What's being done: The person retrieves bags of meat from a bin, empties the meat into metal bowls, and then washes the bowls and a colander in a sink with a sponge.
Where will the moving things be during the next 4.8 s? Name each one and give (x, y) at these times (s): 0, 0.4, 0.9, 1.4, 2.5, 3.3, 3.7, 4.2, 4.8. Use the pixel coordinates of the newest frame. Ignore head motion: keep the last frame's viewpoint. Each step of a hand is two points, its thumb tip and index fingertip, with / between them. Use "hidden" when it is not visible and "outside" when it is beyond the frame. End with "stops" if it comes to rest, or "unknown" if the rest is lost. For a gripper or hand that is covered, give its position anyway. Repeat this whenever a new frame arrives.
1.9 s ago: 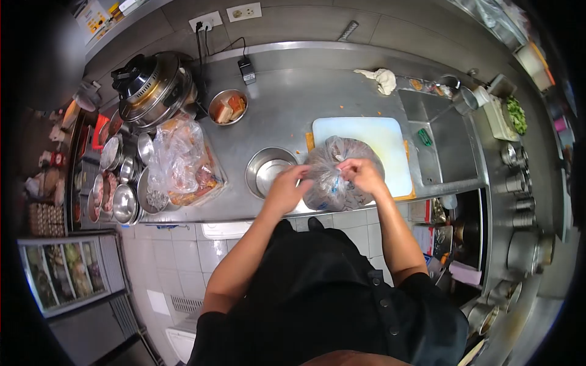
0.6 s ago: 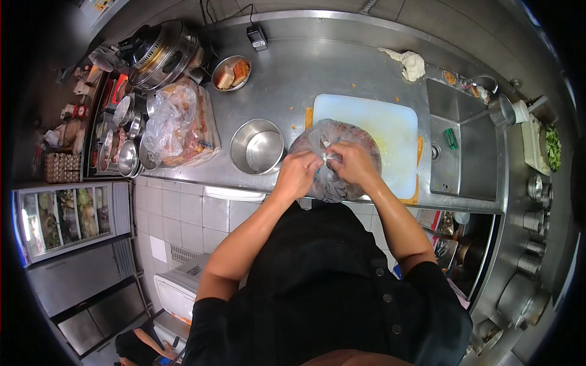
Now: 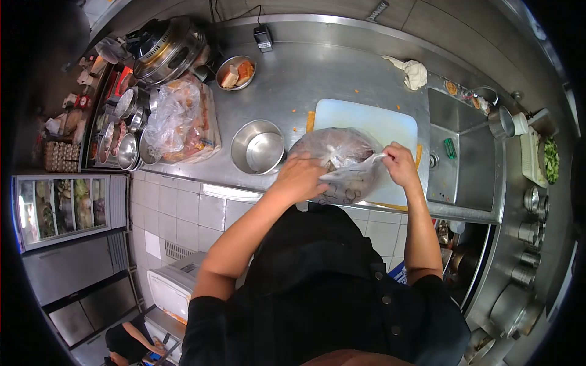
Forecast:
small clear bag of red meat: hidden hidden hidden hidden hidden hidden (337, 154) (241, 148) (227, 140)
left hand: (323, 187)/(321, 173) (323, 175)/(322, 171) (325, 157)/(327, 146) (330, 159)/(330, 156) (312, 194)/(313, 185) (304, 194)/(305, 178) (294, 187)/(298, 165) (235, 153)/(254, 127) (223, 136)/(222, 122)
right hand: (384, 157)/(383, 156) (347, 168)/(348, 165) (351, 158)/(352, 158) (352, 150)/(348, 146) (334, 183)/(332, 177) (338, 146)/(348, 141) (352, 150)/(358, 146) (252, 131)/(257, 126) (239, 123)/(238, 127)

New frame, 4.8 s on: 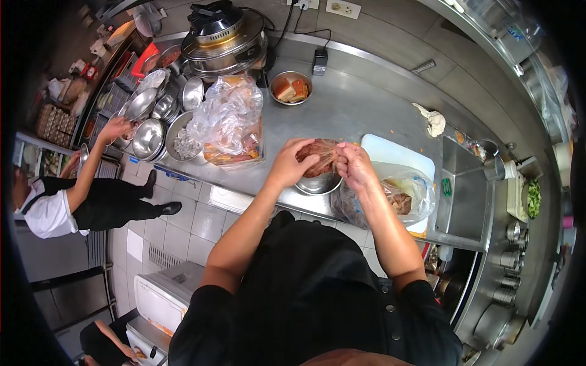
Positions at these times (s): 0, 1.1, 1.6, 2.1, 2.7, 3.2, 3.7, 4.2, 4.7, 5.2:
small clear bag of red meat: (320, 157) (327, 144) (323, 155) (323, 157) (319, 142) (296, 151) (216, 315) hidden hidden hidden
small clear bag of brownish meat: (397, 200) (397, 200) (397, 200) (397, 200) (397, 200) (398, 201) (399, 202) (399, 203) (364, 165) (317, 161)
left hand: (315, 153)/(311, 138) (277, 139)/(279, 126) (303, 142)/(311, 137) (302, 157)/(308, 150) (307, 130)/(309, 128) (287, 144)/(295, 142) (206, 316)/(208, 308) (217, 271)/(210, 267) (329, 162)/(337, 143) (307, 160)/(302, 142)
right hand: (338, 145)/(338, 149) (372, 135)/(372, 133) (350, 135)/(343, 134) (332, 125)/(329, 143) (329, 141)/(329, 139) (371, 174)/(370, 167) (389, 212)/(390, 201) (411, 197)/(410, 201) (360, 149)/(359, 146) (328, 147)/(329, 148)

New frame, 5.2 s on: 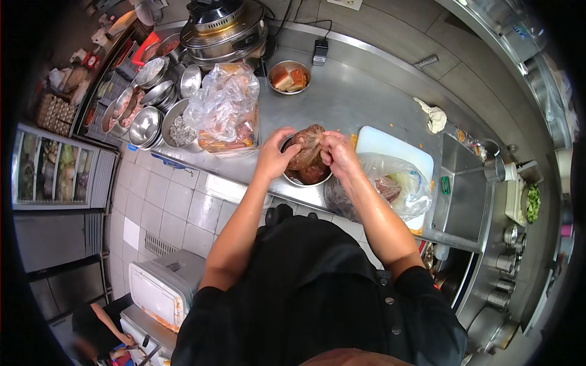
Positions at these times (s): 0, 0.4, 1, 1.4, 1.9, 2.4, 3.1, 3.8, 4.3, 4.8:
small clear bag of brownish meat: (306, 148) (314, 140) (310, 143) (314, 138) (312, 140) (305, 161) (311, 136) (314, 136) (309, 128) (210, 282)
left hand: (300, 149)/(296, 130) (303, 138)/(300, 134) (267, 139)/(267, 127) (293, 123)/(302, 119) (293, 117)/(300, 114) (296, 152)/(297, 150) (298, 128)/(299, 126) (297, 128)/(301, 125) (301, 133)/(301, 127) (212, 289)/(213, 283)
right hand: (321, 136)/(323, 137) (304, 141)/(307, 145) (346, 134)/(350, 131) (349, 118)/(336, 113) (322, 116)/(321, 119) (310, 153)/(308, 149) (318, 139)/(318, 129) (317, 135)/(317, 132) (321, 139)/(319, 135) (319, 168)/(319, 163)

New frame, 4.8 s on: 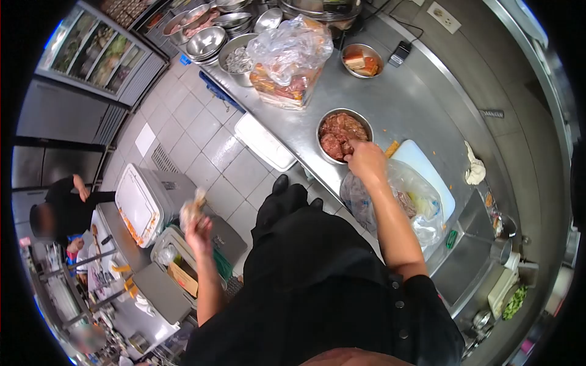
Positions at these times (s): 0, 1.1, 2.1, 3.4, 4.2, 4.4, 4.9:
large translucent plastic bag of meat packets: (392, 201) (392, 201) (386, 195) (175, 115) (187, 79) (196, 76) (211, 76)
left hand: (192, 217)/(196, 212) (344, 153)/(344, 137) (381, 210)/(394, 197) (164, 105)/(168, 102) (182, 72)/(184, 69) (192, 67)/(193, 64) (203, 60)/(206, 59)
right hand: (353, 150)/(355, 146) (379, 144)/(380, 130) (392, 222)/(399, 210) (173, 123)/(181, 110) (187, 80)/(190, 74) (205, 75)/(210, 68) (226, 77)/(228, 73)

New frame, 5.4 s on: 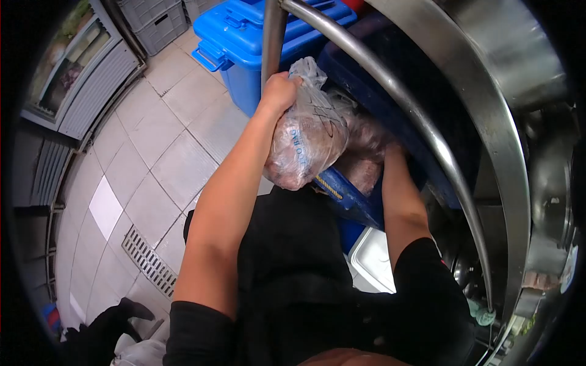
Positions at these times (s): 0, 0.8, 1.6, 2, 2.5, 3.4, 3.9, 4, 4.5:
large translucent plastic bag of meat packets: (307, 131) (373, 153) (377, 137) (377, 137) hidden hidden hidden hidden hidden
dark blue cooler lid: (412, 105) (412, 105) (412, 105) (421, 104) (411, 174) hidden hidden hidden hidden
left hand: (297, 74)/(291, 73) (423, 168)/(427, 160) (351, 132)/(347, 126) (350, 134)/(343, 126) (381, 200)/(385, 175) (343, 199)/(341, 145) (131, 294)/(120, 257) (79, 186)/(83, 145) unknown
right hand: (391, 116)/(393, 114) (388, 148)/(373, 142) (418, 175)/(420, 166) (473, 189)/(472, 188) (407, 256)/(398, 246) (443, 274)/(447, 253) (530, 305)/(524, 301) (527, 303)/(522, 298) unknown

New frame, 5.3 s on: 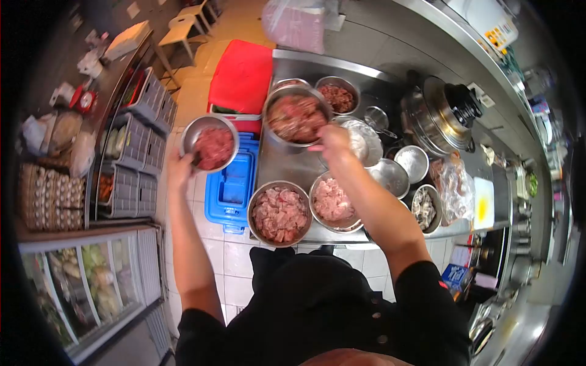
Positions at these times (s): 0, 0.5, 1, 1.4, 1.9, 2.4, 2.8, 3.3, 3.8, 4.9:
deep round steel bowl: (297, 116) (289, 154) (303, 158) (303, 158) (303, 158) (303, 158) (303, 158) hidden hidden hidden
shallow steel bowl of red meat: (210, 144) (268, 136) (281, 144) (281, 144) (281, 144) (281, 144) (281, 144) (281, 144) hidden hidden
shallow steel bowl with white residue: (388, 178) (388, 178) (388, 178) (388, 178) (389, 181) (456, 226) (454, 297) (473, 290) (493, 269) (509, 180)
left hand: (192, 153)/(192, 147) (245, 140)/(243, 135) (255, 164)/(250, 161) (375, 217)/(370, 207) (413, 215)/(404, 202) (400, 212)/(400, 201) (464, 258)/(467, 250) (466, 248)/(466, 234) (471, 177)/(469, 168) (504, 173)/(503, 170)
right hand: (323, 125)/(320, 124) (321, 157)/(321, 153) (406, 202)/(409, 199) (411, 229)/(414, 220) (413, 185)/(415, 187) (462, 241)/(462, 239) (454, 308)/(454, 308) (475, 300)/(474, 300) (498, 274)/(498, 274) (511, 166)/(514, 162)

